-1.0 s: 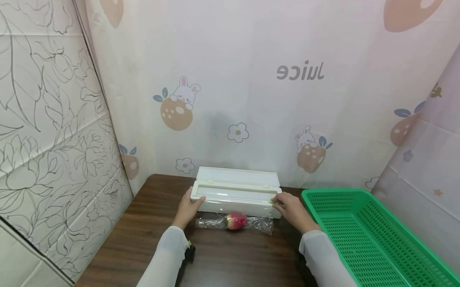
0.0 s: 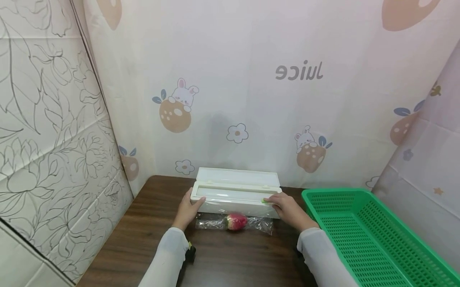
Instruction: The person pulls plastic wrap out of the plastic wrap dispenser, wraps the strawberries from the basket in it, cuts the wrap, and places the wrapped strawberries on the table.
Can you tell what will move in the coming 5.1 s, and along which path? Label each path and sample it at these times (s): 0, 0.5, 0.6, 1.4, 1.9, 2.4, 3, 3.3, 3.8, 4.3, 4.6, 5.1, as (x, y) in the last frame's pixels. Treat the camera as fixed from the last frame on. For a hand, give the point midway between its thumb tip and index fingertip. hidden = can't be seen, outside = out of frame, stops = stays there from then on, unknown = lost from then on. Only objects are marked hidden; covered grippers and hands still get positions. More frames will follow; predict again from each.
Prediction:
small green sliding cutter: (264, 202) (263, 201) (263, 201) (263, 201) (258, 200) (255, 200) (252, 200) (252, 200) (251, 200) (251, 201) (249, 200) (245, 200)
right hand: (275, 205) (271, 202) (269, 200) (267, 204) (265, 205) (263, 205) (262, 204) (259, 198) (253, 202) stops

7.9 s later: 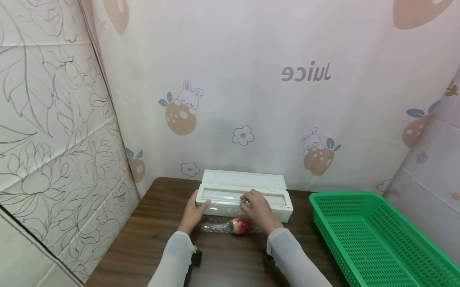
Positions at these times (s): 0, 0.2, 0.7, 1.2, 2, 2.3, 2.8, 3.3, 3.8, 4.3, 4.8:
small green sliding cutter: (243, 202) (243, 202) (243, 201) (242, 201) (235, 201) (232, 202) (230, 202) stops
right hand: (248, 203) (247, 202) (246, 204) (247, 205) (243, 204) (241, 204) (240, 202) (237, 202) (235, 201) stops

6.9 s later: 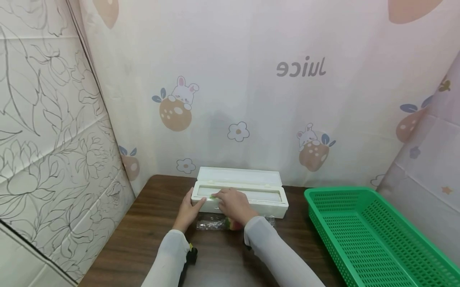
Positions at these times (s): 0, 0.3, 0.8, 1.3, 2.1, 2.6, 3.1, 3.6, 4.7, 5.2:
small green sliding cutter: (213, 197) (212, 197) (213, 197) (211, 197) (203, 197) (202, 197) (200, 198) (199, 197) (195, 195) (195, 195)
right hand: (223, 200) (220, 198) (219, 199) (219, 200) (215, 200) (215, 202) (213, 203) (212, 204) (212, 197) (242, 192)

